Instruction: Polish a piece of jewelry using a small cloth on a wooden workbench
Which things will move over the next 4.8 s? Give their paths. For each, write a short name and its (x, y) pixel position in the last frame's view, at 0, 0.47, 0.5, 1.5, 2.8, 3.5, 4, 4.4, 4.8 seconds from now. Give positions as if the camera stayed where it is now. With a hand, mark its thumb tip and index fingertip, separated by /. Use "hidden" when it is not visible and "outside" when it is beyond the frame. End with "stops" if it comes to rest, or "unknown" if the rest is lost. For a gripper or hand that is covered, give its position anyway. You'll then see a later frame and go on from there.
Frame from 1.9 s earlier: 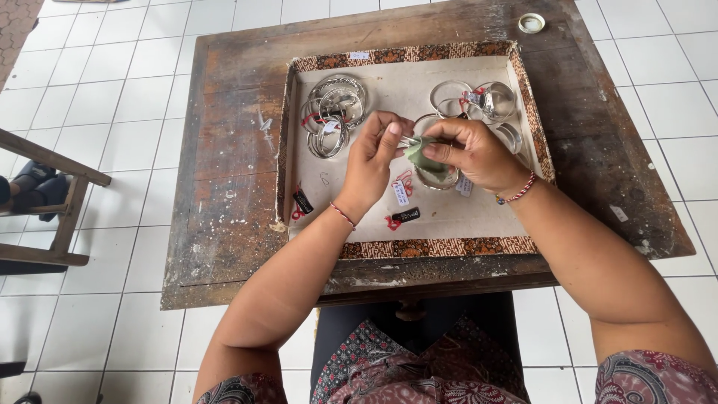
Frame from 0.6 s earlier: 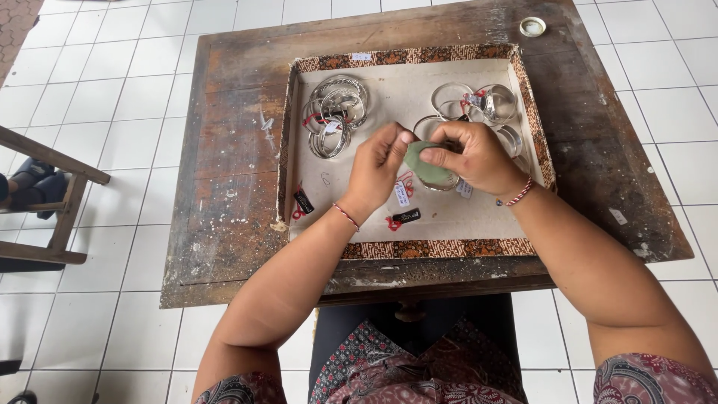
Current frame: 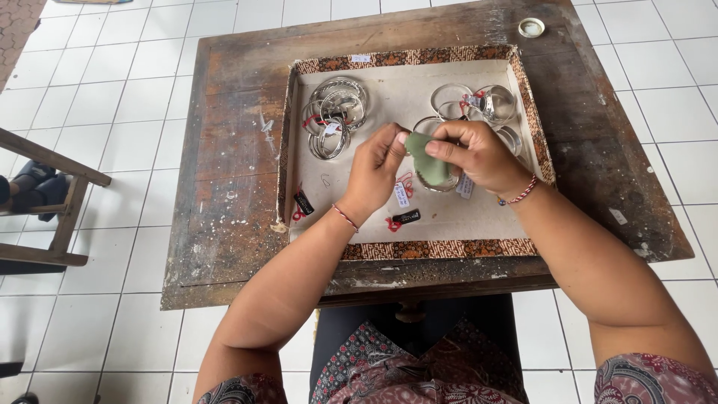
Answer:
silver bangle with price tags: hidden (412, 141) (412, 141) hidden (406, 150) (419, 154) stops
left hand: (404, 133)/(408, 149) (403, 134)/(406, 148) (403, 133)/(407, 148) (399, 134)/(409, 140) (396, 141)/(409, 152) (407, 154)/(419, 171) (406, 154)/(418, 173) (405, 152)/(413, 172) (411, 154)/(418, 162)
right hand: (422, 147)/(429, 159) (420, 153)/(426, 159) (418, 154)/(423, 160) (418, 149)/(426, 154) (426, 156)/(426, 151) (433, 165)/(438, 171) (431, 172)/(437, 177) (430, 167)/(435, 170) (433, 166)/(439, 170)

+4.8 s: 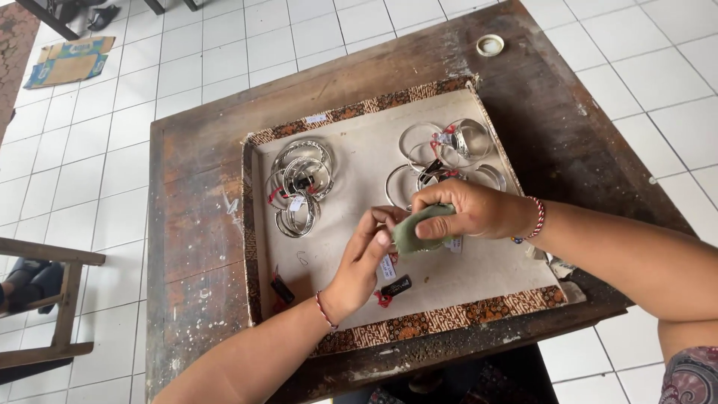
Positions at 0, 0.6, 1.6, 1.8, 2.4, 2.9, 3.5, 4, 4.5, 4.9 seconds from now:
left hand: (384, 230)/(395, 229) (380, 228)/(402, 216) (385, 229)/(408, 207) (379, 226)/(404, 205) (401, 239)/(406, 206) (384, 235)/(401, 201) (391, 246)/(405, 201) (395, 236)/(404, 201) (400, 244)/(409, 206) (404, 243)/(403, 203)
right hand: (411, 235)/(419, 236) (412, 235)/(410, 234) (409, 233)/(410, 233) (417, 229)/(405, 230) (416, 245)/(404, 243) (419, 237)/(417, 239) (418, 235)/(418, 239) (421, 242)/(414, 239) (424, 254)/(417, 250) (419, 249)/(414, 248)

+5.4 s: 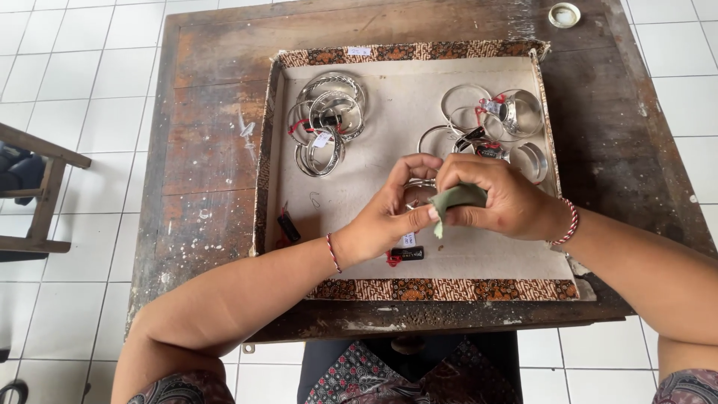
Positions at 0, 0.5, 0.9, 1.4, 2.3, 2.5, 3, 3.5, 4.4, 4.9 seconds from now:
small green polishing cloth: (453, 203) (452, 204) (459, 198) (456, 203) (458, 211) (455, 216) (453, 220) (457, 199) (445, 214) (453, 202)
silver bangle with price tags: (422, 194) (426, 194) (427, 194) (430, 194) (436, 203) (428, 203) (426, 212) (435, 198) (431, 183) (428, 184)
left hand: (440, 209)/(437, 160) (427, 200)/(440, 166) (432, 202)/(440, 162) (430, 199)/(443, 170) (425, 195)/(444, 180) (439, 210)/(445, 182) (440, 209)/(447, 186) (426, 190)/(438, 168) stops
right hand: (438, 220)/(440, 202) (438, 220)/(448, 207) (447, 210)/(457, 201) (444, 208)/(460, 208) (449, 205)/(457, 214) (443, 223)/(456, 224) (450, 217)/(456, 231) (449, 212)/(447, 208) (425, 232)/(448, 218) (446, 204)/(465, 214)

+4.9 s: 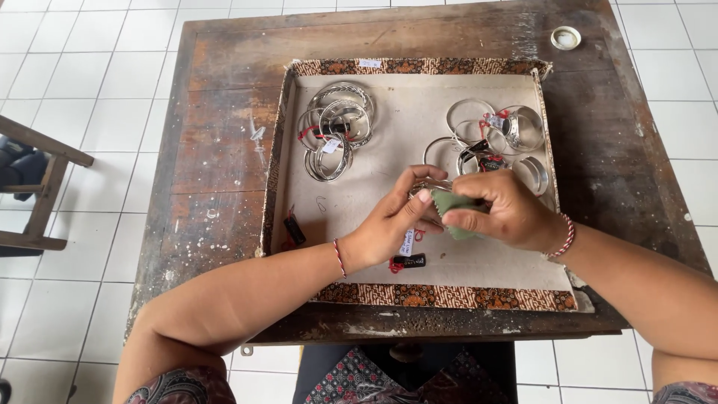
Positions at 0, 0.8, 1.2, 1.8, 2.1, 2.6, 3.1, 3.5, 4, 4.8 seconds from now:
small green polishing cloth: (455, 210) (460, 209) (463, 210) (460, 213) (461, 218) (455, 220) (454, 233) (457, 230) (452, 227) (456, 210)
silver bangle with price tags: (432, 192) (433, 194) (434, 195) (436, 201) (434, 201) (427, 199) (426, 209) (424, 209) (431, 215) (431, 195)
left hand: (427, 193)/(442, 176) (422, 188)/(434, 173) (424, 191)/(439, 178) (428, 196)/(444, 185) (424, 189)/(439, 180) (427, 194)/(438, 185) (412, 188)/(434, 186) (406, 183)/(431, 190) (420, 192)/(436, 200) (429, 197)/(439, 175)
right hand: (449, 212)/(467, 222) (446, 212)/(463, 218) (451, 213)/(469, 220) (453, 211)/(473, 221) (444, 225)/(460, 221) (447, 221)/(465, 223) (442, 240)/(442, 228) (444, 237)/(441, 226) (444, 245)/(449, 231) (441, 220)/(458, 219)

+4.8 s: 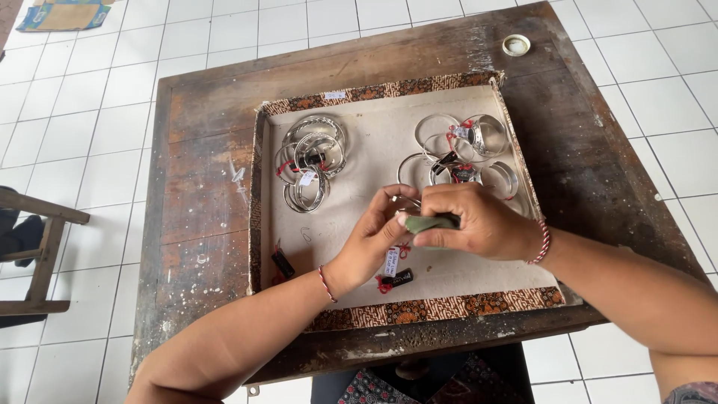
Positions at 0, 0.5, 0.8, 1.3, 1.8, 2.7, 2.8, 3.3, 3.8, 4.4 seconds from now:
small green polishing cloth: (429, 224) (424, 240) (424, 223) (422, 246) (438, 196) (407, 223) (408, 229) (412, 239) (416, 246) (420, 263)
silver bangle with price tags: (406, 212) (401, 216) (406, 222) (407, 221) (413, 218) (407, 211) (405, 213) (401, 218) (408, 221) (407, 233)
left hand: (403, 216)/(413, 192) (410, 219)/(414, 185) (388, 202)/(415, 192) (398, 203)/(421, 191) (384, 199)/(420, 195) (384, 198)/(409, 188) (384, 194)/(413, 188) (373, 197)/(416, 196) (388, 207)/(417, 193) (375, 209)/(403, 204)
right hand: (415, 236)/(433, 233) (404, 254)/(419, 242) (415, 245)/(426, 238) (409, 252)/(409, 244) (441, 185)/(433, 180) (416, 230)/(410, 212) (414, 233)/(413, 227) (420, 235)/(417, 231) (423, 248)/(428, 238) (425, 257)/(430, 265)

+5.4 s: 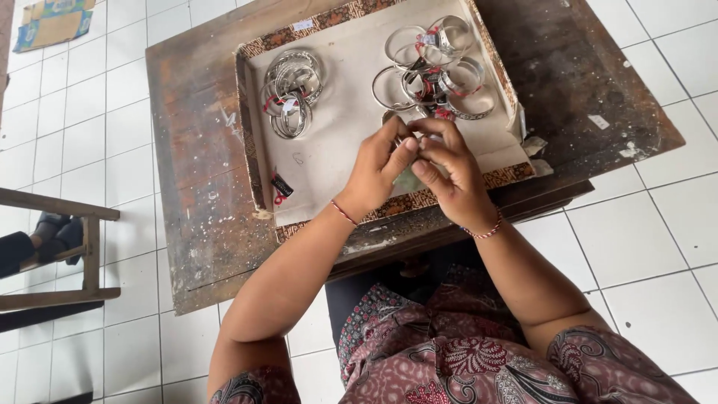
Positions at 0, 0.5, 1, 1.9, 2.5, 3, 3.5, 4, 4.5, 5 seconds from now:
silver bangle with price tags: (405, 143) (408, 155) (401, 154) (395, 153) (406, 156) (402, 154) (399, 152) stops
left hand: (410, 139)/(413, 139) (393, 136)/(406, 143) (383, 130)/(404, 125) (376, 125)/(399, 138) (399, 133)/(411, 140) (415, 147)/(418, 150) (409, 143)/(412, 152) (385, 118)/(407, 143) (378, 113)/(407, 136) (383, 119)/(407, 136)
right hand: (415, 164)/(413, 172) (417, 168)/(420, 180) (414, 175)/(418, 179) stops

